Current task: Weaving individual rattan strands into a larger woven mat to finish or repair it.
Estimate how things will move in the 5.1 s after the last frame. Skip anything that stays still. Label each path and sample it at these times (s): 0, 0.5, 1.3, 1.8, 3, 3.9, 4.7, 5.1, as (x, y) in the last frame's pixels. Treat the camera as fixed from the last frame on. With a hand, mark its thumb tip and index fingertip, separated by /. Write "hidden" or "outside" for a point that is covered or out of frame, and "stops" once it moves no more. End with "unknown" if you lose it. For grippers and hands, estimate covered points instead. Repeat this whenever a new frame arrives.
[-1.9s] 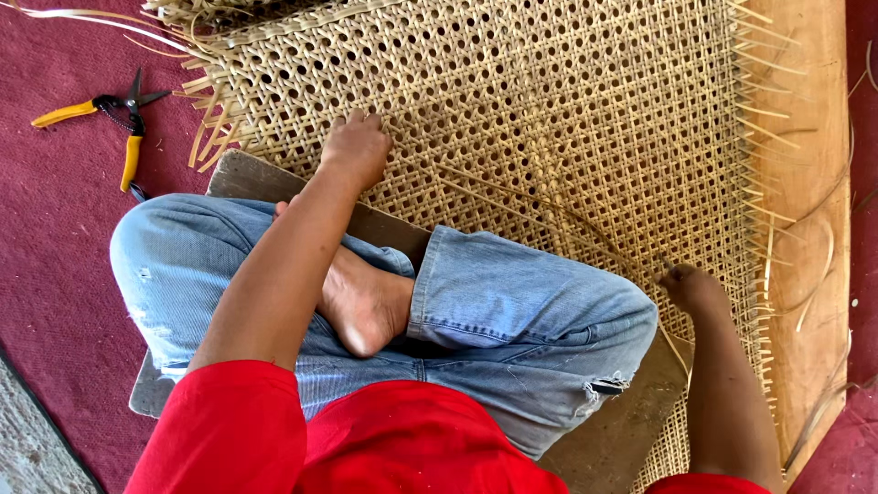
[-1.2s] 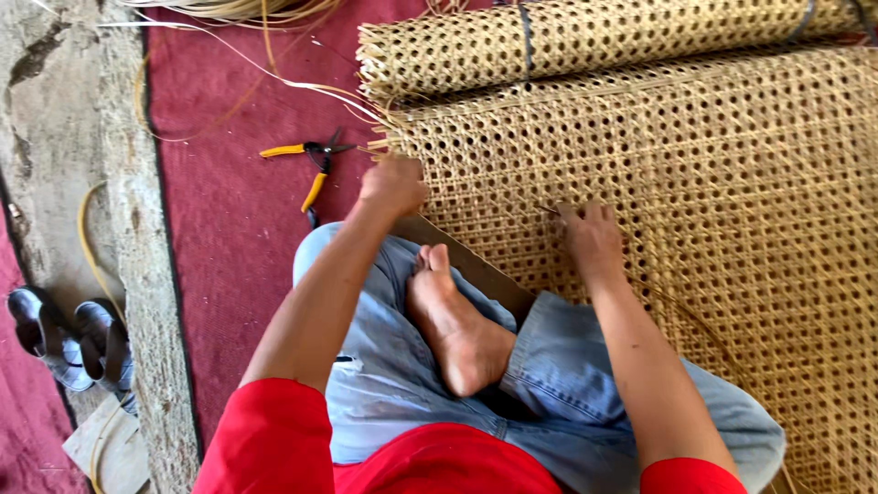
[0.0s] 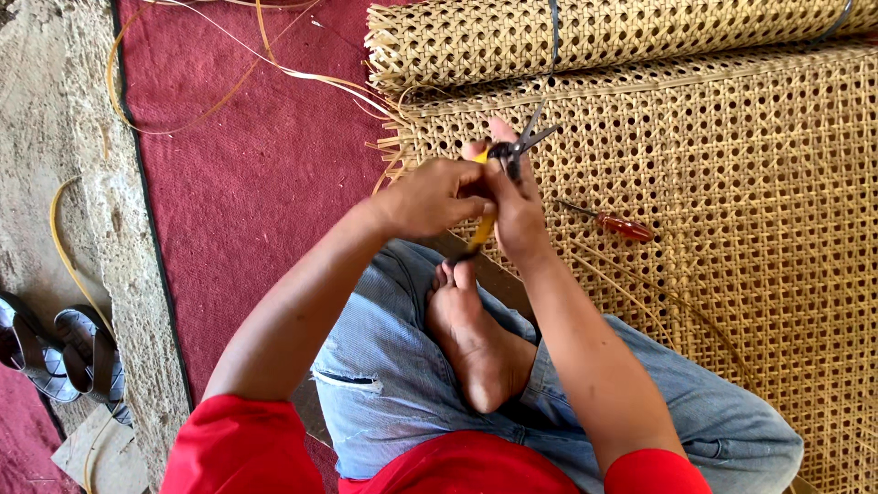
yellow-handled shears: (499, 159) (507, 212) (399, 177) (388, 172) (277, 175) stops
red-handled weaving tool: (610, 222) (610, 222) (610, 222) (610, 222) (608, 221) (561, 320) (511, 260) (503, 223)
long rattan strand: (309, 77) (300, 96) (255, 132) (237, 131) (196, 128) (361, 252) (330, 224) (298, 179)
left hand: (487, 208)/(489, 203) (374, 119)/(374, 76) (369, 115)/(371, 125) (381, 91)/(345, 114) (256, 170)/(247, 180) (514, 340)/(511, 322) (460, 268)/(453, 258) (392, 158)/(391, 157)
right hand: (489, 158)/(477, 136) (517, 188)/(486, 187) (393, 138)/(368, 163) (377, 125)/(361, 156) (612, 231)/(619, 216) (522, 330)/(525, 336) (475, 262)/(476, 269) (507, 240)/(504, 229)

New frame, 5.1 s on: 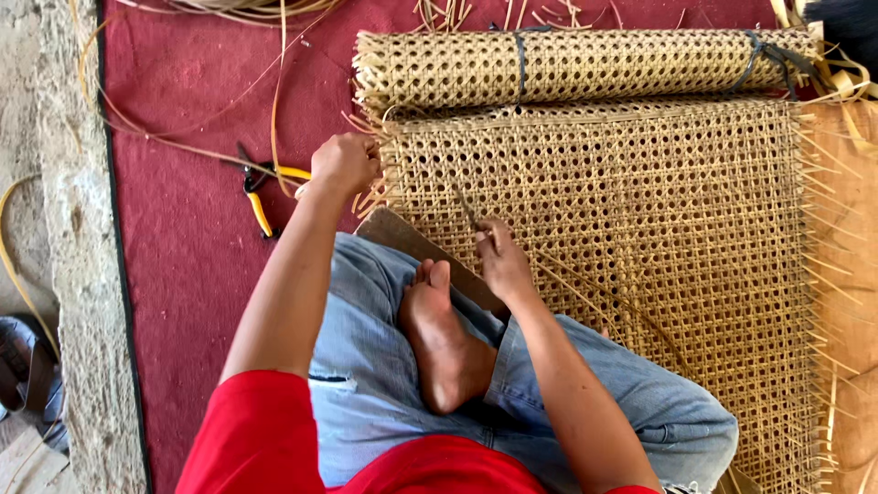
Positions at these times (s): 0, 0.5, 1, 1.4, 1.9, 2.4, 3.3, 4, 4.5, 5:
red-handled weaving tool: (475, 222) (423, 163) (416, 163) (414, 164) (409, 155) (408, 150) (406, 155) (410, 142) (448, 144) (421, 160)
long rattan strand: (281, 176) (286, 177) (285, 177) (282, 179) (287, 183) (278, 201) (278, 184) (284, 182) (295, 173) (293, 175)
left hand: (372, 165)/(370, 163) (370, 151)/(360, 150) (367, 152)/(366, 153) (378, 163)/(378, 163) (383, 160)/(381, 156) (369, 158)/(368, 158) (368, 151)/(374, 154) (386, 144)/(384, 152) (412, 158)/(408, 156) (394, 162)/(381, 155)
right hand: (479, 237)/(475, 228) (437, 188)/(421, 178) (425, 184)/(419, 167) (425, 185)/(420, 168) (428, 182)/(417, 173) (431, 176)/(419, 179) (430, 184)/(417, 166) (409, 168)/(418, 169) (441, 172)/(443, 178) (443, 189)/(430, 177)

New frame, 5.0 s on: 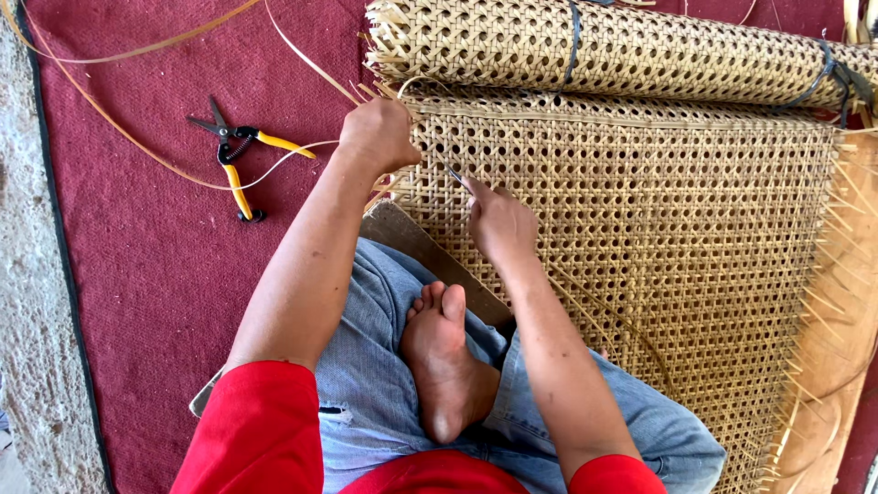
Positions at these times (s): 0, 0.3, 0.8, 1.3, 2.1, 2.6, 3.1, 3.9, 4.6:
red-handled weaving tool: (460, 178) (451, 175) (481, 187) (465, 166) (542, 246) (459, 176) (460, 170) (476, 204) (495, 202)
long rattan strand: (288, 156) (285, 157) (306, 149) (266, 167) (352, 159) (305, 156) (311, 160) (311, 170) (336, 157)
left hand: (414, 154)/(397, 141) (394, 147)/(390, 143) (422, 161)/(418, 160) (382, 145)/(368, 146) (489, 200)/(484, 202) (421, 163)/(420, 167) (416, 169)/(415, 175) (417, 171)/(412, 175) (452, 176)/(453, 178)
right hand: (474, 205)/(459, 184) (475, 198)/(460, 188) (470, 207)/(479, 197) (457, 186)/(462, 188) (522, 257)/(523, 262) (446, 199)/(458, 205) (442, 194)/(457, 197) (488, 214)/(476, 202) (475, 222)/(483, 230)

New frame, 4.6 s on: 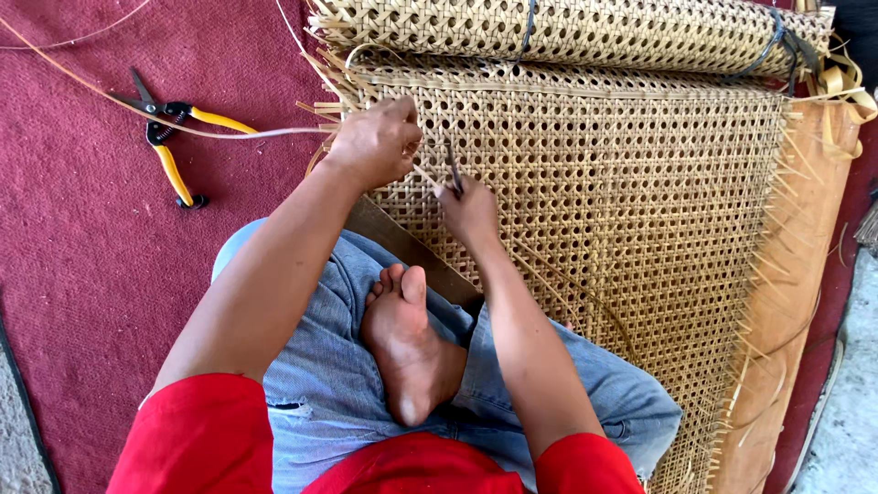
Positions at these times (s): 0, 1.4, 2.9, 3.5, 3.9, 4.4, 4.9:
red-handled weaving tool: (456, 177) (438, 153) (448, 184) (463, 184) (483, 203) (683, 342) (587, 309)
long rattan strand: (281, 132) (272, 154) (269, 164) (284, 156) (308, 144) (539, 258) (470, 203)
left hand: (408, 150)/(410, 152) (396, 165)/(386, 163) (403, 167)/(393, 169) (416, 176)/(406, 171) (429, 167)/(428, 167) (457, 213)/(462, 201) (597, 252)/(587, 252)
right hand: (436, 199)/(444, 207) (420, 180)/(438, 185) (452, 196)/(452, 198) (454, 201)/(461, 202) (470, 220)/(480, 225) (665, 343)/(671, 362) (569, 317)/(567, 330)

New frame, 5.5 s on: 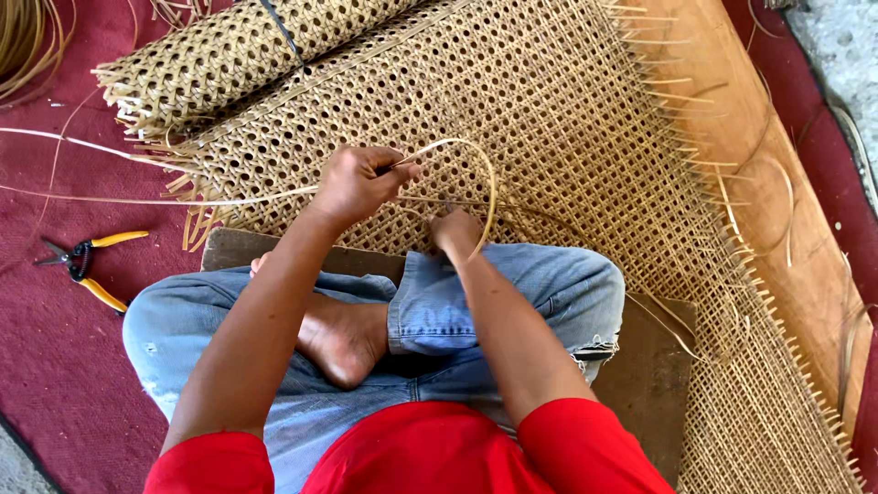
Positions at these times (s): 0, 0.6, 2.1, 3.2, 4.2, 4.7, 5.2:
red-handled weaving tool: (471, 194) (514, 171) (397, 270) (456, 193) (468, 191) (457, 195) (459, 204)
long rattan strand: (432, 145) (473, 179) (364, 212) (390, 273) (408, 190) (399, 195) (393, 200)
left hand: (415, 169)/(412, 179) (474, 187)/(480, 183) (335, 80)/(352, 107) (415, 183)/(422, 185) (409, 187)/(415, 180) (415, 196)/(419, 194) (403, 184)/(409, 187)
right hand: (429, 216)/(449, 218) (485, 170)/(481, 151) (375, 276)/(380, 282) (438, 173)/(429, 176) (425, 177)/(425, 157) (423, 184)/(417, 182) (422, 202)/(416, 186)

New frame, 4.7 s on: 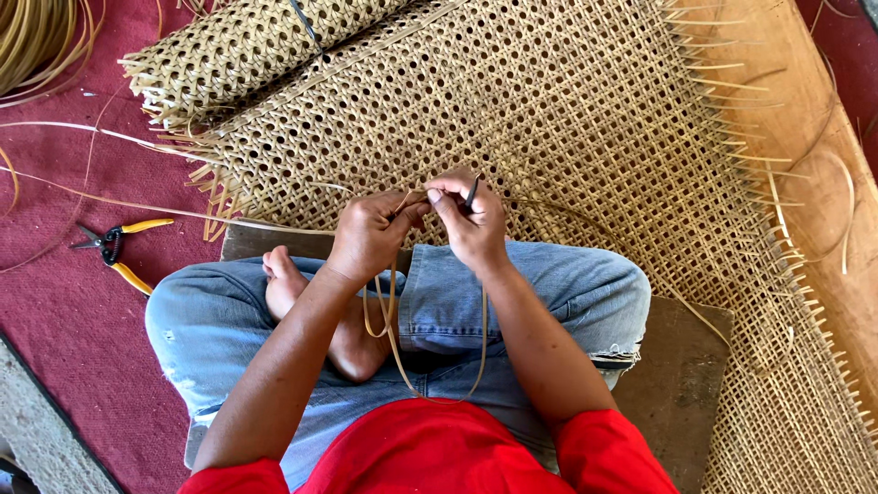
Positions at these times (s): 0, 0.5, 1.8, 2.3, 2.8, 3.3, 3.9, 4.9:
red-handled weaving tool: (469, 200) (472, 209) (587, 186) (564, 166) (416, 206) (599, 190) (795, 242) (411, 201)
long rattan strand: (409, 199) (402, 204) (461, 192) (416, 183) (392, 205) (459, 188) (526, 212) (344, 191)
left hand: (425, 201)/(430, 198) (412, 189)/(419, 192) (409, 213)/(421, 202) (392, 195)/(394, 197) (410, 208)/(414, 204) (375, 193)/(382, 187) (356, 207)/(366, 188) (279, 173)/(272, 182)
right hand: (434, 188)/(427, 186) (433, 206)/(428, 189) (593, 146)/(595, 157) (534, 176)/(530, 196) (434, 212)/(436, 207) (581, 194)/(589, 198) (773, 240)/(781, 246) (412, 218)/(409, 200)

